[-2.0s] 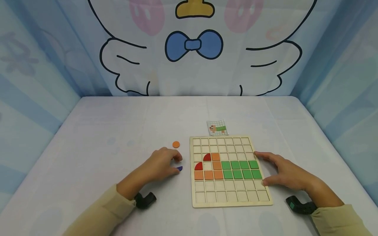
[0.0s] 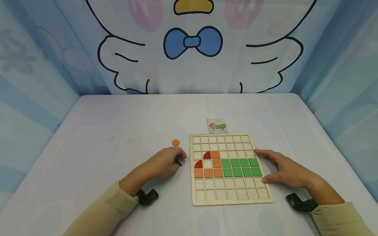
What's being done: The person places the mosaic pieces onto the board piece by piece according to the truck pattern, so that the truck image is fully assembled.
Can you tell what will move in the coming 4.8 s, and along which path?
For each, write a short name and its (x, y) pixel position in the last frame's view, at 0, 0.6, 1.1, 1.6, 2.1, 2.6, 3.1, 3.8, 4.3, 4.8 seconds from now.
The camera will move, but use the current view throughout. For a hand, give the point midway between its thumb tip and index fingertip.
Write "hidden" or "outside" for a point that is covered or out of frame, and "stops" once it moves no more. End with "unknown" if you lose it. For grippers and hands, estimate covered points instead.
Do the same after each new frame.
blue semicircle mosaic piece: (178, 163) (178, 162) (180, 162) (181, 161) (182, 161) (183, 162) (184, 161) (193, 159) (206, 161) (208, 162)
left hand: (183, 162) (185, 162) (186, 163) (185, 163) (184, 162) (185, 162) (186, 162) (195, 160) (210, 161) (211, 163)

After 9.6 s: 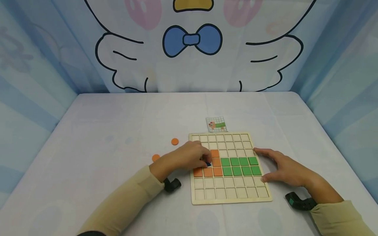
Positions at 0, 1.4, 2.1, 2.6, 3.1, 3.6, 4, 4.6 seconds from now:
left hand: (209, 165) (209, 162) (210, 162) (201, 154) (188, 150) (181, 146) (177, 142) (178, 145)

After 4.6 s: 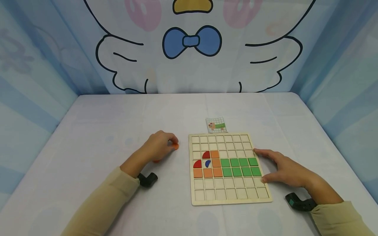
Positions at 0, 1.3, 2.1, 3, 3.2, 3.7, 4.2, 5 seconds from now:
orange round mosaic piece: (175, 146) (191, 165) (204, 181) (208, 185) (209, 185) (209, 184) (209, 182) (207, 178)
left hand: (178, 146) (194, 165) (207, 181) (212, 185) (212, 185) (212, 183) (211, 182) (210, 178)

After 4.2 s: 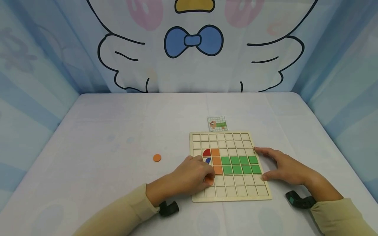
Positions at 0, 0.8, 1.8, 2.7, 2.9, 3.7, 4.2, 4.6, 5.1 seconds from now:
left hand: (213, 181) (211, 177) (209, 173) (170, 157) (166, 156) (162, 159) (161, 159) (161, 159) (166, 157)

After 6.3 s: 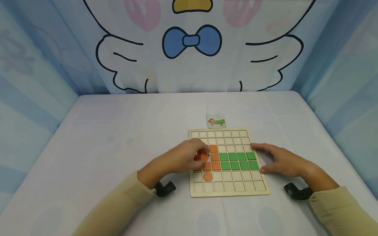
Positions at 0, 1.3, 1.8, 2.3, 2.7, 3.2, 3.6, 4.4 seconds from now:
orange round mosaic piece: (204, 157) (240, 169) (231, 187) (232, 188) (233, 187) (236, 186) (237, 186) (242, 177)
left hand: (207, 157) (244, 168) (241, 173) (235, 185) (236, 186) (239, 185) (240, 185) (245, 176)

